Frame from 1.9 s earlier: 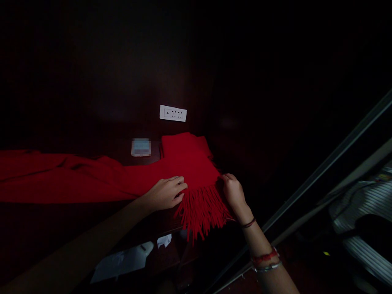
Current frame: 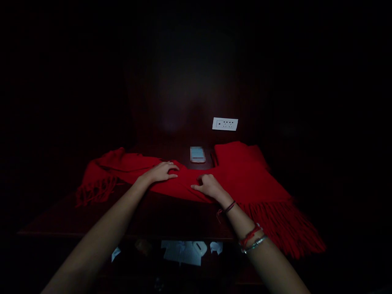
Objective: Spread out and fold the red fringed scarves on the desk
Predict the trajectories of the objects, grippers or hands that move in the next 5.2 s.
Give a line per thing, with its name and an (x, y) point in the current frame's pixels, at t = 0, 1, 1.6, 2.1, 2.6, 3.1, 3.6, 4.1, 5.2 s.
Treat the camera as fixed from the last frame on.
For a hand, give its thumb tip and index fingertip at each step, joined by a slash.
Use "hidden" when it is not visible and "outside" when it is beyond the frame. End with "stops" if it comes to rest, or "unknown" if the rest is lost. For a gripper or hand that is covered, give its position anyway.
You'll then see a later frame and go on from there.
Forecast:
left hand: (177, 176)/(179, 171) (177, 193)/(180, 182) (147, 195)/(154, 198) (177, 179)/(194, 177) (180, 189)/(183, 187) (159, 188)/(167, 187) (151, 187)/(156, 189) (139, 191)/(140, 193) (162, 206)/(174, 201)
right hand: (191, 186)/(197, 185) (201, 182)/(201, 175) (201, 201)/(199, 202) (203, 201)/(199, 182) (209, 205)/(204, 197) (207, 208)/(201, 209) (208, 208)/(203, 210) (209, 208)/(205, 210) (194, 208)/(193, 209)

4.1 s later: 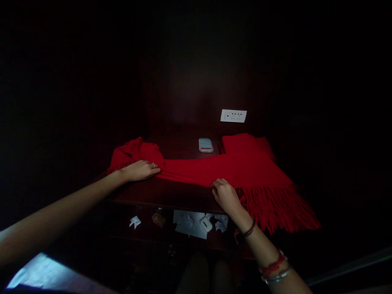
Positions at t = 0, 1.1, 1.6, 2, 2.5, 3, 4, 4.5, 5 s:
left hand: (156, 172)/(157, 174) (175, 184)/(184, 181) (180, 180)/(187, 179) (183, 180)/(187, 182) (184, 179)/(186, 180) (193, 169)/(195, 171) (180, 154)/(182, 156) (185, 161)/(188, 159) (196, 177)/(201, 167)
right hand: (214, 188)/(211, 190) (201, 187)/(201, 189) (205, 186)/(204, 186) (212, 182)/(210, 181) (216, 184)/(212, 183) (210, 184)/(209, 187) (212, 185)/(209, 187) (213, 186)/(208, 188) (210, 187)/(203, 182)

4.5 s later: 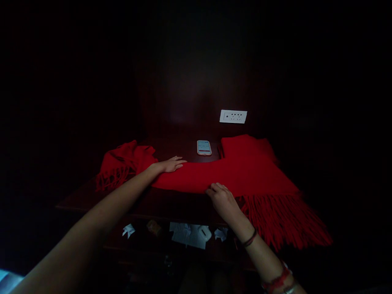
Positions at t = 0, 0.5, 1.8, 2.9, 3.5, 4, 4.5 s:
left hand: (181, 165)/(185, 163) (194, 183)/(199, 172) (210, 172)/(212, 166) (211, 180)/(216, 172) (220, 185)/(220, 171) (218, 180)/(214, 167) (216, 184)/(210, 169)
right hand: (211, 194)/(206, 196) (208, 195)/(201, 189) (214, 193)/(215, 191) (229, 186)/(231, 174) (244, 170)/(244, 160) (252, 165)/(251, 157) (231, 181)/(229, 169)

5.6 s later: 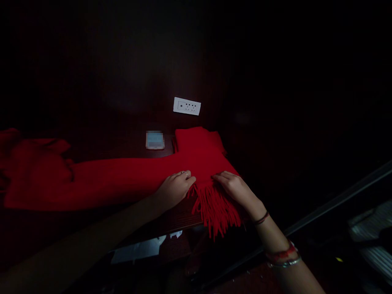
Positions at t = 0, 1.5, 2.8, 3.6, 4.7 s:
left hand: (188, 184)/(190, 185) (140, 183)/(145, 171) (122, 173)/(127, 162) (131, 176)/(131, 163) (122, 169)/(122, 160)
right hand: (219, 183)/(211, 178) (205, 184)/(197, 180) (134, 177)/(144, 162) (142, 169)/(152, 158) (146, 177)/(155, 164)

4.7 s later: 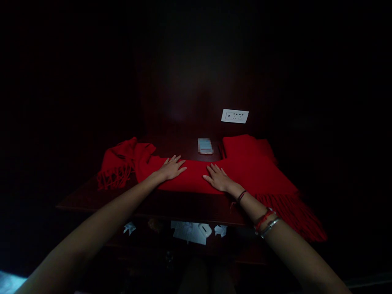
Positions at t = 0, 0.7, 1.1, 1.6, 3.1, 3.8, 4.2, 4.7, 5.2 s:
red fringed scarf: (195, 176) (196, 174) (196, 173) (197, 175) (196, 174) (192, 175) (193, 174) (193, 170) (205, 156)
left hand: (186, 168)/(184, 161) (190, 181)/(197, 174) (191, 181)/(201, 175) (197, 175)/(202, 166) (190, 174)/(194, 166) (186, 164)/(188, 159) (187, 160)/(189, 161) (190, 157)/(191, 159) (214, 135)/(216, 134)
right hand: (203, 177)/(208, 167) (202, 194)/(197, 184) (202, 196)/(198, 185) (203, 195)/(199, 184) (194, 195)/(194, 182) (198, 190)/(192, 187) (198, 187)/(192, 184) (200, 184)/(197, 183) (236, 163)/(228, 161)

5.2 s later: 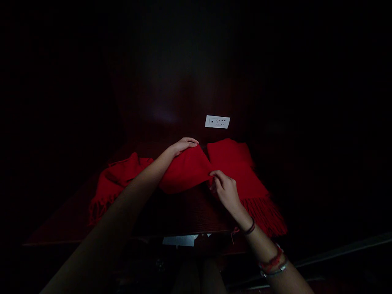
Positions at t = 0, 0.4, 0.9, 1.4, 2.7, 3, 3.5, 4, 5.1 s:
red fringed scarf: (189, 169) (220, 174) (229, 179) (228, 180) (187, 181) (186, 183) (187, 181) (188, 180) (186, 183)
left hand: (197, 146)/(199, 144) (236, 148)/(238, 147) (244, 158)/(247, 157) (244, 160)/(246, 156) (131, 171)/(132, 160) (159, 192)/(168, 183) (182, 195)/(197, 189) (193, 186)/(201, 184) (221, 185)/(225, 177)
right hand: (216, 178)/(209, 176) (266, 177)/(263, 177) (272, 190)/(268, 188) (270, 194)/(265, 191) (236, 186)/(233, 184) (219, 196)/(213, 188) (222, 190)/(218, 187) (231, 186)/(227, 185) (239, 179)/(235, 174)

